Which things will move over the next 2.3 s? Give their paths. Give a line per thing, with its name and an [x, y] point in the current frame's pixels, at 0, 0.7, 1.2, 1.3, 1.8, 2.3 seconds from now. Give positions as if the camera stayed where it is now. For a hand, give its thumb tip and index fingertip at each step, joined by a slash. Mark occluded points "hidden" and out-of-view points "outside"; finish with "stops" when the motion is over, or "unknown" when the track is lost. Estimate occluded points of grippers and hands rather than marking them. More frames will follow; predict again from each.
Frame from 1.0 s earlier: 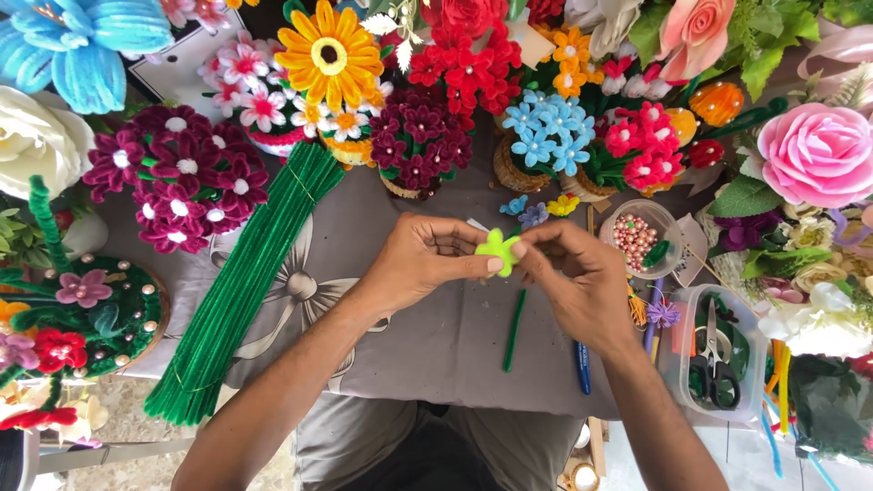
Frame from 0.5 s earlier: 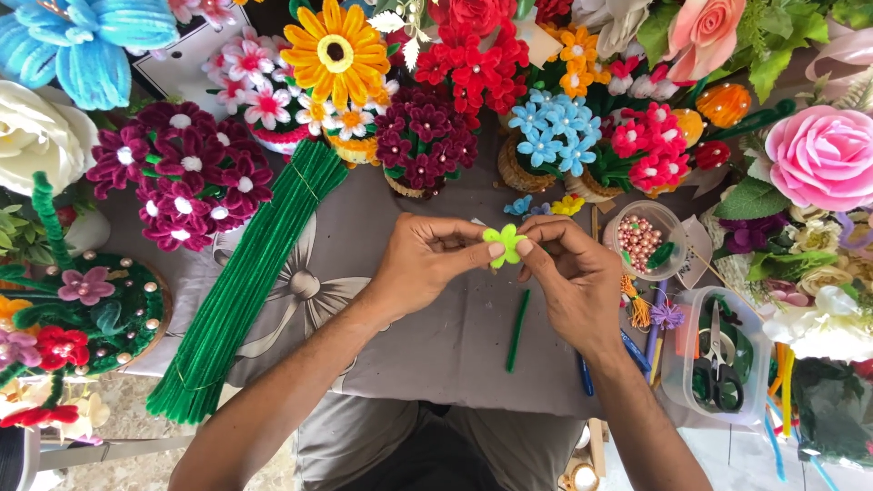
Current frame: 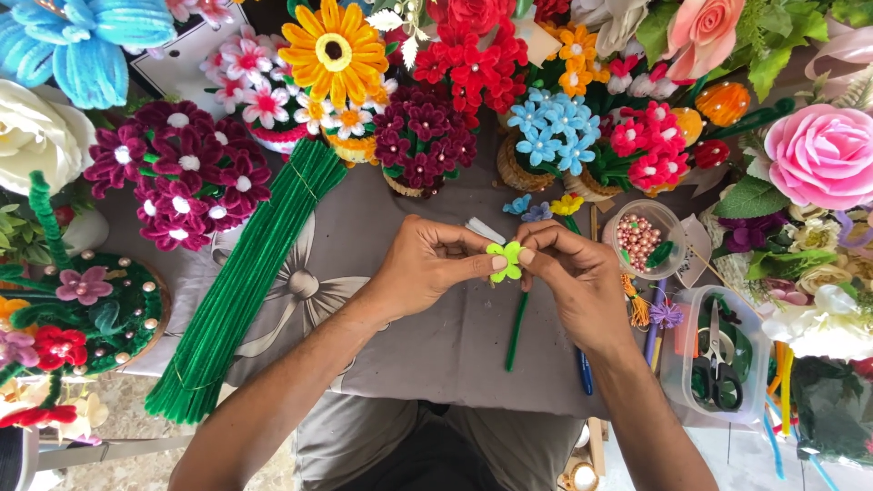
lime green pipe cleaner flower: [506, 261] [502, 248] [501, 251] [500, 252] [501, 245] [501, 244]
left hand: [503, 266]/[501, 251] [495, 250]/[499, 240] [494, 246]/[502, 240] [492, 246]/[501, 242] [493, 241]/[503, 234] [504, 263]/[507, 233]
right hand: [519, 252]/[520, 265] [517, 254]/[511, 237] [510, 249]/[502, 241] [504, 249]/[502, 242] [508, 244]/[499, 235] [509, 242]/[514, 231]

